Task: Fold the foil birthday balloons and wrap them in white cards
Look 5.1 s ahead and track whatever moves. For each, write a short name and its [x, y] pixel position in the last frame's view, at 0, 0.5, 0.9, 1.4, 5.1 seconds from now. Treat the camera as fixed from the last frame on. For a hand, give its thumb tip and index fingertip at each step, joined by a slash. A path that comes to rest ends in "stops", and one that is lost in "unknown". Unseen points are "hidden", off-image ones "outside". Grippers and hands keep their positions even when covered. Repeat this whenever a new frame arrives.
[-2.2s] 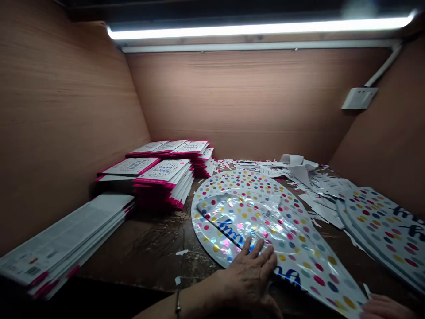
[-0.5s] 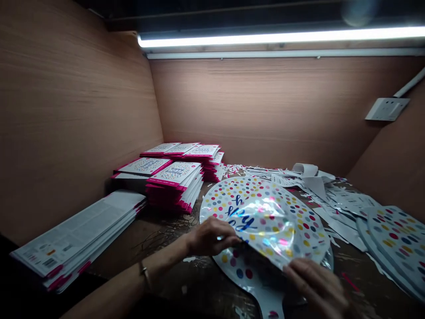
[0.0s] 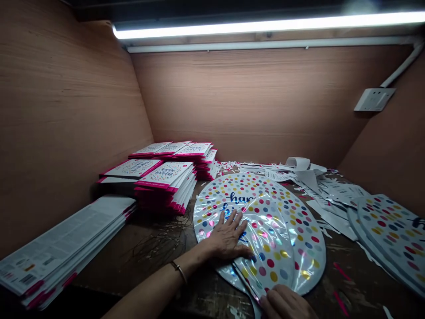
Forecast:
polka-dot foil birthday balloon: [264, 248] [255, 246] [248, 240] [250, 236] [311, 243]
white printed packaging card: [70, 237] [70, 237] [70, 237] [70, 237] [234, 251]
left hand: [252, 254]/[247, 221] [256, 315]/[255, 309] [229, 243]/[232, 255] [227, 233]/[228, 239] [299, 295]/[282, 274]

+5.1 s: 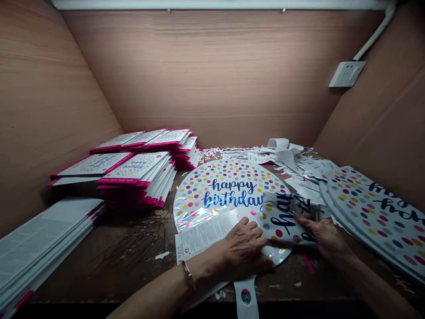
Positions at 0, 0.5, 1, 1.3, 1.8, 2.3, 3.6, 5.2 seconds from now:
polka-dot foil birthday balloon: [287, 219] [277, 231] [270, 226] [262, 225] [258, 224] [258, 228] hidden hidden
white printed packaging card: [212, 239] [211, 242] [211, 244] [213, 246] [214, 246] [213, 249] [213, 250] [234, 245]
left hand: [274, 267]/[260, 251] [281, 276]/[259, 254] [275, 273]/[265, 264] [285, 290]/[277, 262] [282, 288]/[269, 268] [274, 281]/[265, 273] [201, 259]/[204, 227] [265, 276]/[258, 235]
right hand: [293, 215]/[293, 212] [276, 228]/[276, 225] [270, 214]/[268, 197] [263, 251]/[246, 237] [252, 264]/[240, 238] [246, 257]/[241, 227] [236, 259]/[220, 251] [272, 277]/[263, 264]

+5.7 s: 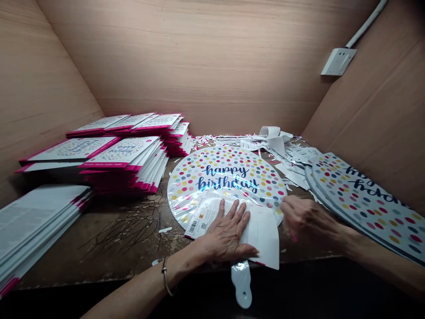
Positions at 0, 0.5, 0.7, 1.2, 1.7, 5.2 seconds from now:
polka-dot foil birthday balloon: [227, 183] [227, 183] [227, 183] [227, 183] [227, 183] [219, 187]
white printed packaging card: [236, 229] [245, 230] [242, 223] [236, 218] [234, 225] [120, 149]
left hand: [259, 256]/[251, 214] [249, 247]/[263, 226] [254, 283]/[254, 253] [235, 255]/[231, 267] [238, 285]/[240, 257] [194, 259]/[211, 214]

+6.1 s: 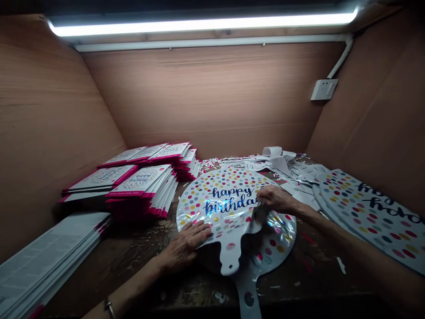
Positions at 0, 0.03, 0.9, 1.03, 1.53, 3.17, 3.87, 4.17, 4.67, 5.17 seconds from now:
polka-dot foil birthday balloon: [229, 213] [229, 212] [233, 214] [233, 211] [233, 188] [250, 98] [256, 224] [258, 233] [259, 232] [244, 228]
left hand: [202, 250]/[213, 231] [201, 248]/[212, 230] [193, 226]/[199, 230] [194, 221]/[198, 226] [199, 182]/[191, 189] [171, 86]/[168, 84] [218, 216]/[212, 206] [276, 302]/[262, 244] [270, 308]/[265, 252] [251, 276]/[253, 258]
right hand: [261, 195]/[259, 203] [261, 196]/[258, 201] [283, 240]/[272, 233] [278, 229]/[274, 233] unknown

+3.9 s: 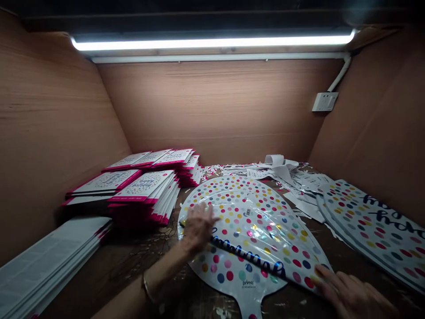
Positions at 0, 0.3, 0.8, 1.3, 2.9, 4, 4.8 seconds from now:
polka-dot foil birthday balloon: [259, 235] [261, 245] [263, 243] [247, 238] [251, 235] [249, 247] [241, 235]
left hand: [220, 224]/[215, 214] outside/[266, 257] outside/[269, 265] [255, 291]/[256, 271] [238, 278]/[237, 236] [245, 283]/[245, 283] [218, 230]/[219, 230]

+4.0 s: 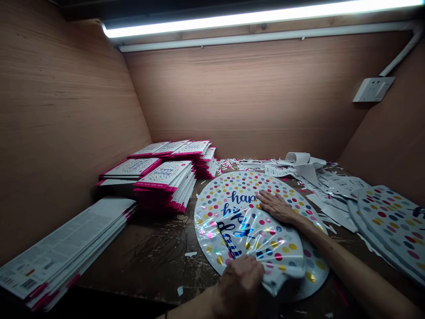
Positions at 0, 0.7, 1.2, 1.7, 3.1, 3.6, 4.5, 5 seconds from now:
polka-dot foil birthday balloon: [266, 244] [259, 231] [258, 222] [261, 223] hidden hidden [310, 231] [297, 245]
white printed packaging card: [72, 237] [72, 237] [72, 237] [72, 237] [75, 245] [238, 260] [234, 245] [233, 250]
left hand: [264, 279]/[262, 279] [237, 223]/[237, 223] unknown
right hand: [261, 205]/[256, 196] [257, 258]/[239, 248] [271, 224]/[266, 225] [273, 221]/[269, 206] unknown

